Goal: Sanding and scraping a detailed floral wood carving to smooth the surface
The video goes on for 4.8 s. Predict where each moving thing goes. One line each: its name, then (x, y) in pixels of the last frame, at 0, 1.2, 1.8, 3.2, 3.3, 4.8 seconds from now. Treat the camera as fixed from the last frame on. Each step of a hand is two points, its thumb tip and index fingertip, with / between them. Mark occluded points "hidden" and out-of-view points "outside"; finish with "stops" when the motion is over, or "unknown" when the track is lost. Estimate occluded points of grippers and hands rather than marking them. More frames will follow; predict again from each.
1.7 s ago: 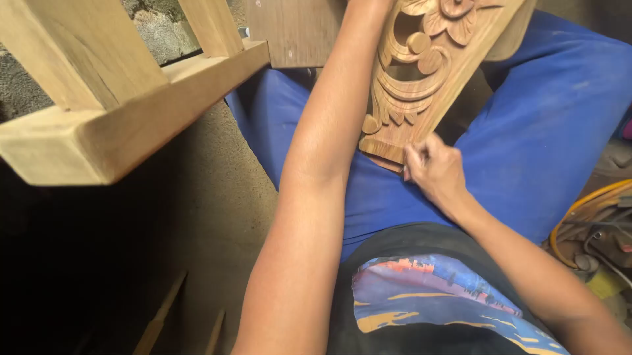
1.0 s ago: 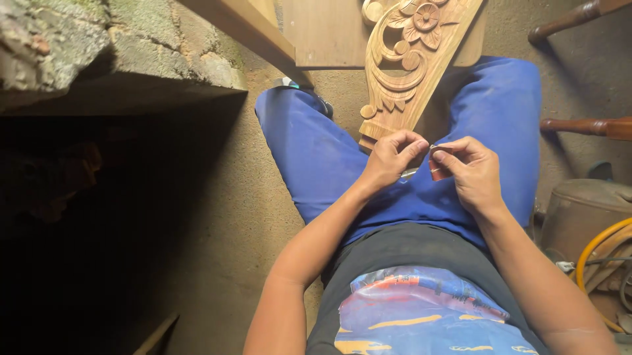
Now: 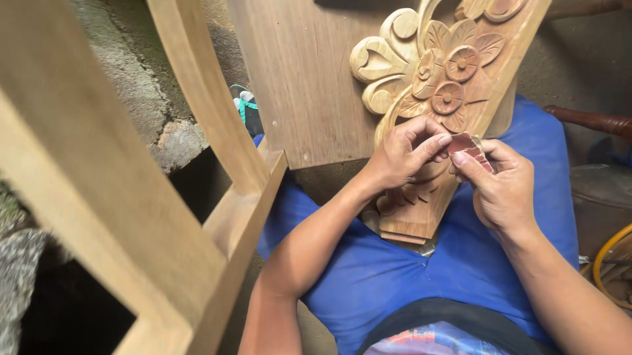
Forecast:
floral carved wooden panel: (447, 98) (446, 88) (447, 88) (449, 83) (447, 83) (439, 70)
small red sandpaper piece: (467, 151) (427, 107) (430, 109) (514, 93) (474, 112) (456, 113)
left hand: (443, 141)/(446, 143) (384, 17)/(377, 19) (386, 18)/(379, 18) (391, 20)/(382, 20) (391, 19)/(382, 18) (439, 99)/(427, 103)
right hand: (461, 160)/(462, 152) (435, 115)/(428, 98) (439, 114)/(433, 98) (521, 103)/(512, 95) (481, 118)/(476, 107) (461, 117)/(461, 113)

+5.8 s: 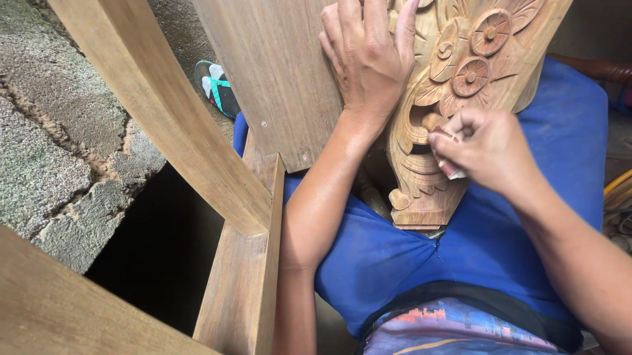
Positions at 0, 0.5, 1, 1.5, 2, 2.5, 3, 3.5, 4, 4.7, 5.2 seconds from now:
floral carved wooden panel: (471, 76) (467, 77) (467, 78) (468, 81) (465, 81) (462, 77) (462, 76) (455, 71) (439, 66) stops
small red sandpaper piece: (447, 156) (517, 114) (495, 102) (499, 106) (537, 131) (482, 120) (477, 112) (492, 140) (285, 9) outside outside
grey sandpaper sheet with yellow back: hidden hidden hidden hidden hidden hidden hidden hidden hidden (514, 174) (474, 123)
left hand: (407, 5)/outside (408, 2)/outside (409, 4)/outside (411, 6)/outside outside outside outside outside outside (505, 173)/(500, 164) (444, 107)/(439, 91)
right hand: (440, 128)/(450, 138) (510, 107)/(520, 106) (486, 100)/(490, 99) (483, 99)/(490, 99) (522, 125)/(527, 121) (476, 106)/(485, 107) (469, 98)/(485, 104) (491, 125)/(499, 123) outside (521, 167)/(528, 163) (471, 140)/(485, 131)

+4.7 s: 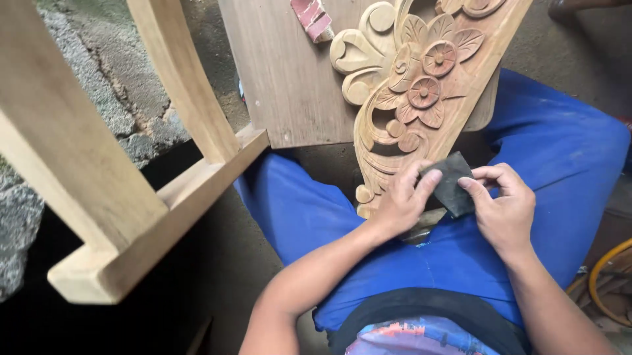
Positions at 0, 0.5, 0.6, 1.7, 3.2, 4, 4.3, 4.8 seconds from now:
floral carved wooden panel: (424, 93) (424, 93) (419, 88) (423, 83) (432, 76) (433, 75) (435, 75) (431, 79)
grey sandpaper sheet with yellow back: (452, 183) (420, 136) (407, 129) (443, 100) (444, 148) (410, 140) (408, 139) (432, 117)
left hand: (435, 176)/(439, 172) (379, 111)/(372, 96) (365, 81)/(349, 65) (351, 51)/(337, 42) (355, 52)/(339, 45) (356, 50)/(336, 44) (356, 53)/(342, 55) (355, 61)/(347, 63)
right hand: (465, 182)/(470, 179) (420, 152)/(427, 143) (410, 151)/(406, 135) (459, 111)/(434, 93) (436, 139)/(438, 134) (424, 147)/(405, 129) (420, 143)/(406, 127) (437, 114)/(427, 99)

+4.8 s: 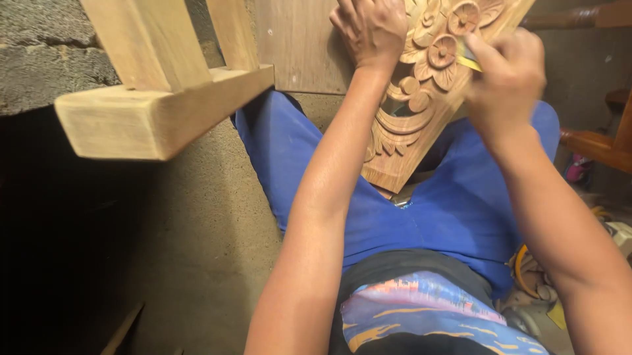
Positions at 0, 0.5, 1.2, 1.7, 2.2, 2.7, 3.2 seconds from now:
floral carved wooden panel: (442, 50) (441, 49) (440, 46) (435, 53) (439, 58) (436, 58) outside
grey sandpaper sheet with yellow back: (468, 57) (435, 101) (434, 97) (465, 64) (489, 201) (571, 41) hidden
left hand: outside outside outside outside (443, 133)/(441, 86) (440, 132)/(437, 92) outside
right hand: (473, 54)/(468, 35) (449, 110)/(445, 86) (441, 106)/(444, 85) (477, 67)/(473, 67) (497, 179)/(501, 179) (603, 22)/(616, 20) unknown

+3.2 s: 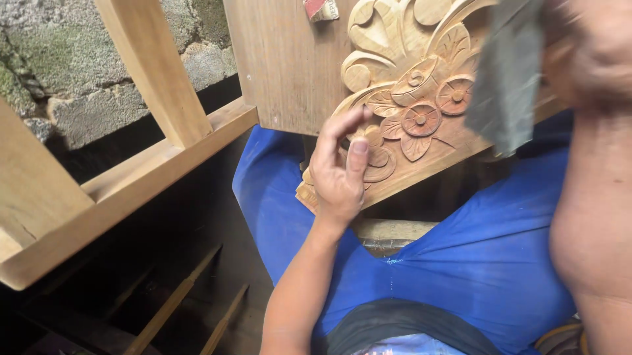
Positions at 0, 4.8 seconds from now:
small red sandpaper piece: (320, 9) (365, 104)
left hand: (373, 146)/(367, 108) (373, 127)/(377, 120)

